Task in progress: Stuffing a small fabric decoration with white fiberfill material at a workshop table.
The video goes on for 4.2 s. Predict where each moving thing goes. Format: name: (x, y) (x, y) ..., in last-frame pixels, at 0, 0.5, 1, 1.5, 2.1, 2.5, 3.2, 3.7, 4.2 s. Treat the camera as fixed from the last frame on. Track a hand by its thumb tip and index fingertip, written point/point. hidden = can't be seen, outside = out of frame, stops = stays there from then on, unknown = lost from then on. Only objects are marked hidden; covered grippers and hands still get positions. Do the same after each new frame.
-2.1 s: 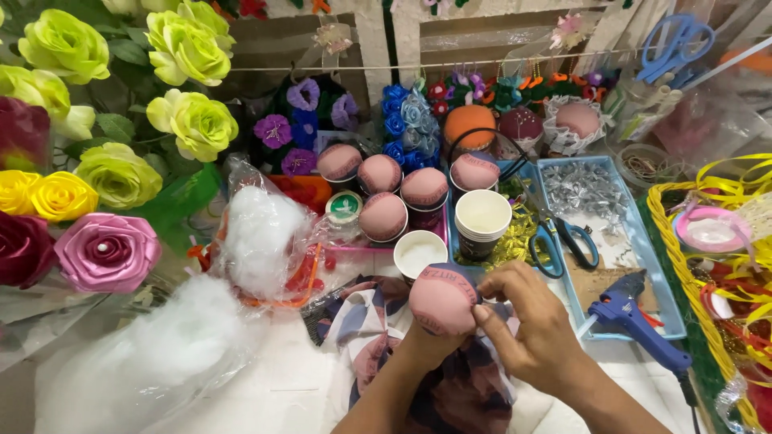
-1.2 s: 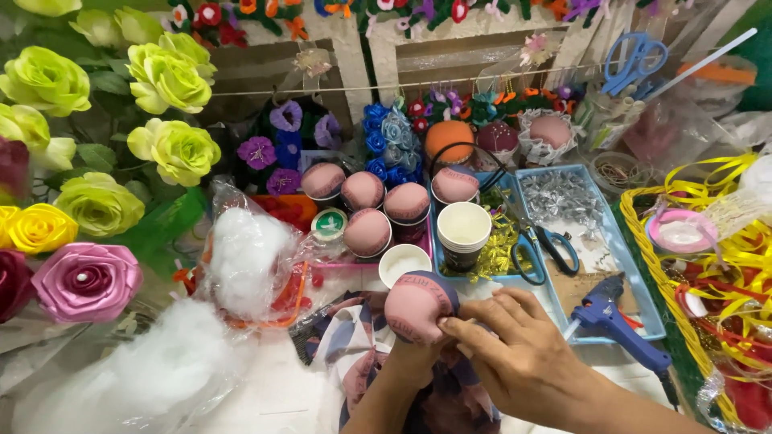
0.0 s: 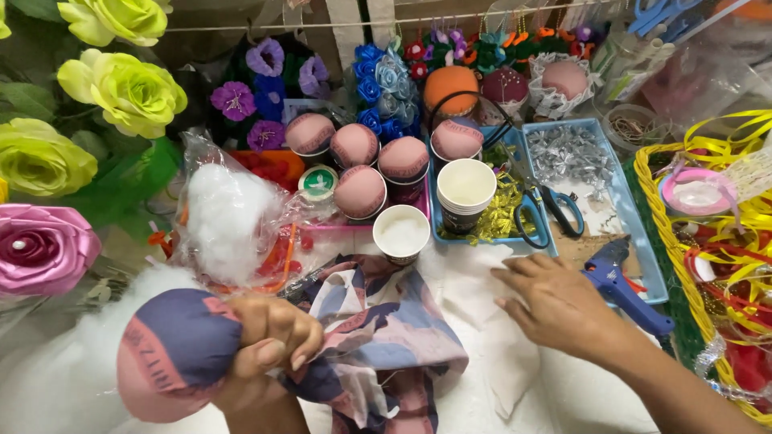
pink and navy stuffed fabric ball with trailing cloth: (179, 354) (82, 378) (174, 384) (236, 363) (165, 343) (302, 308) (396, 281) (408, 263) (427, 256)
white cloth piece: (489, 316) (596, 193) (614, 204) (577, 231) (599, 186) (472, 299) stops
left hand: (281, 344)/(252, 351) (196, 369)/(174, 378) (40, 411)/(30, 423) (131, 369)/(115, 378) (277, 322)/(247, 335) (393, 308)/(358, 315) (455, 298)/(430, 321) (462, 278)/(434, 301) (476, 262)/(458, 285)
right hand: (498, 301)/(491, 269) (688, 190)/(653, 166) (743, 192)/(693, 157) (702, 230)/(652, 197) (733, 249)/(669, 185) (499, 279)/(479, 276) (511, 268)/(515, 274) (509, 265)/(507, 269) (488, 280)/(484, 283)

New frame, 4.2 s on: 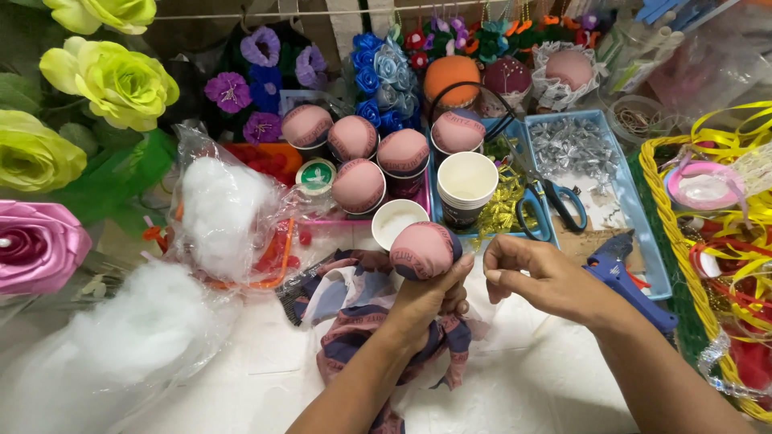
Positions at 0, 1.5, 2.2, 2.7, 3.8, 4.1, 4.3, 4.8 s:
left hand: (476, 258)/(457, 281) (484, 263)/(463, 272) (474, 261)/(460, 261) (471, 265)/(459, 260) (464, 258)/(455, 260) (466, 261)/(451, 268) (464, 260)/(440, 280) (465, 258)/(441, 272)
right hand: (488, 277)/(484, 280) (454, 260)/(458, 257) (445, 268)/(448, 270) (460, 263)/(466, 261) (468, 265)/(473, 275) (467, 264)/(468, 279) (466, 267)/(465, 278) (477, 278)/(479, 285)

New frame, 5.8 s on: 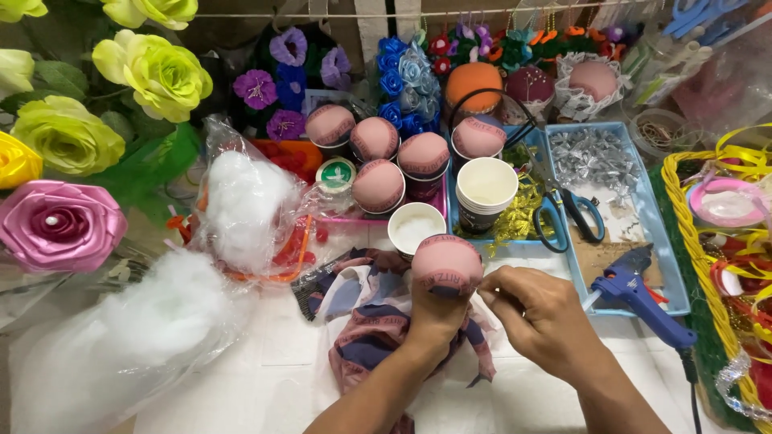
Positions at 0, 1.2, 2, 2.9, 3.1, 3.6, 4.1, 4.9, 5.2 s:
thin sewing needle: hidden (465, 299) (475, 304) (486, 287) (486, 287) (486, 281) (484, 281) (483, 289) (481, 291)
left hand: (468, 286)/(444, 264) (479, 291)/(457, 259) (473, 292)/(472, 263) (480, 289)/(474, 283) (484, 287)/(474, 285) (487, 286)/(473, 292) (491, 287)/(477, 309) (492, 296)/(478, 306) (488, 301)/(474, 314)
right hand: (486, 293)/(487, 296) (478, 302)/(476, 307) (486, 307)/(479, 311) (497, 293)/(491, 294) (496, 294)/(493, 295) (497, 290)/(490, 292) (497, 289)/(492, 295) (500, 295)/(497, 302) (497, 298)/(496, 302)

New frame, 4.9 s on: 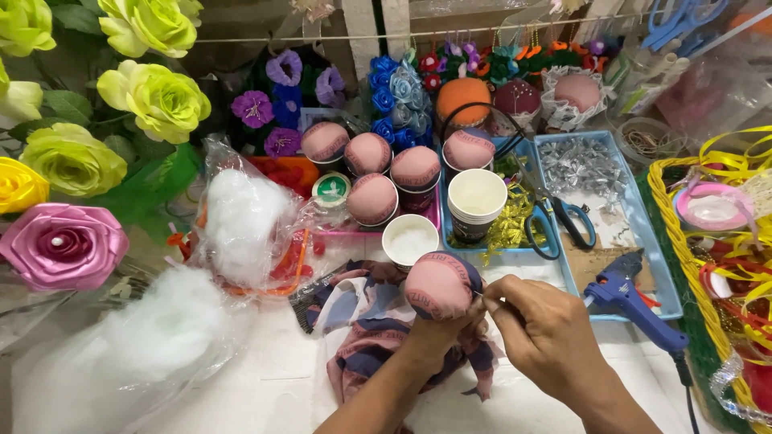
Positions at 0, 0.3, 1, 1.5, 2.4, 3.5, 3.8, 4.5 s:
pink and navy stuffed fabric ball with trailing cloth: (443, 286) (445, 289) (436, 278) (440, 283) (434, 281) (443, 288) (448, 293) (455, 301)
thin sewing needle: (478, 294) (477, 296) (485, 299) (477, 299) (480, 305) (485, 303) (486, 302) (491, 333)
left hand: (489, 302)/(475, 313) (485, 307)/(472, 321) (484, 291)/(470, 305) (484, 300)/(467, 303) (484, 303)/(464, 313) (482, 304)/(476, 310) (471, 318)/(460, 316) (481, 317)/(477, 296)
right hand: (495, 300)/(492, 307) (492, 303)/(491, 307) (494, 298)/(495, 308) (486, 301)/(486, 308) (490, 305)/(484, 311) (511, 311)/(505, 317) (496, 309)/(495, 315) (500, 331)/(500, 338)

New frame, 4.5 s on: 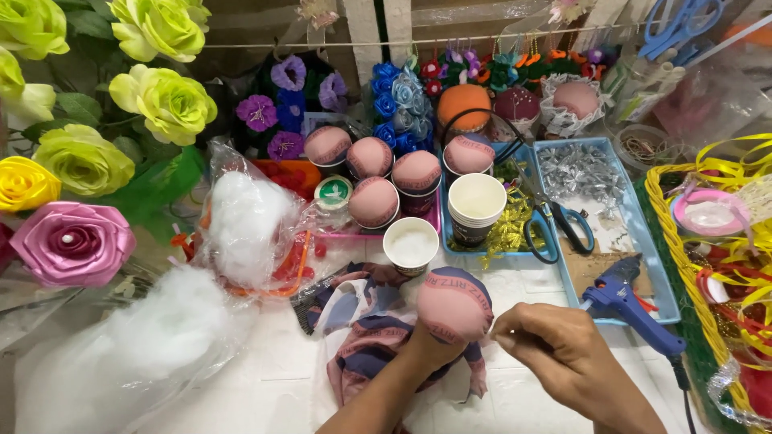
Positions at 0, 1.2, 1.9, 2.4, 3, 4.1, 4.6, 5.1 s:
pink and navy stuffed fabric ball with trailing cloth: (455, 305) (481, 379) (488, 383) (490, 380) (492, 381) (491, 381) (461, 335) (442, 314)
left hand: (481, 321)/(477, 301) (496, 333)/(492, 337) (501, 341)/(497, 347) (500, 338)/(489, 348) (497, 347)/(498, 347) (491, 357)/(495, 348) (478, 383)/(496, 332) (486, 328)/(468, 329)
right hand: (498, 334)/(499, 341) (519, 339)/(519, 348) (519, 340)/(523, 351) (503, 334)/(509, 345) (493, 331)/(505, 338) (490, 325)/(503, 331) (515, 294)/(518, 299) (555, 281)/(552, 282)

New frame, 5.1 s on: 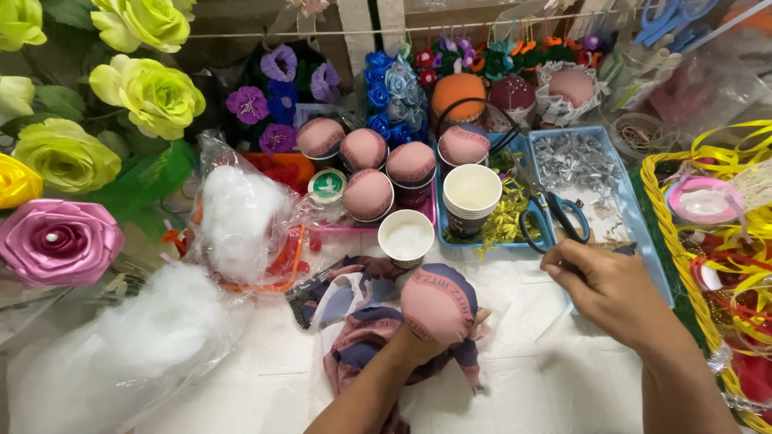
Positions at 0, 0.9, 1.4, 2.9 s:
pink and navy stuffed fabric ball with trailing cloth: (439, 304) (437, 294) (416, 280) (427, 300)
left hand: (483, 317)/(465, 318) (487, 307)/(459, 328) (466, 296)/(439, 314) (467, 290)/(489, 297)
right hand: (551, 269)/(548, 270) (529, 271)/(521, 265) (522, 277)/(522, 271) (455, 341)/(443, 307)

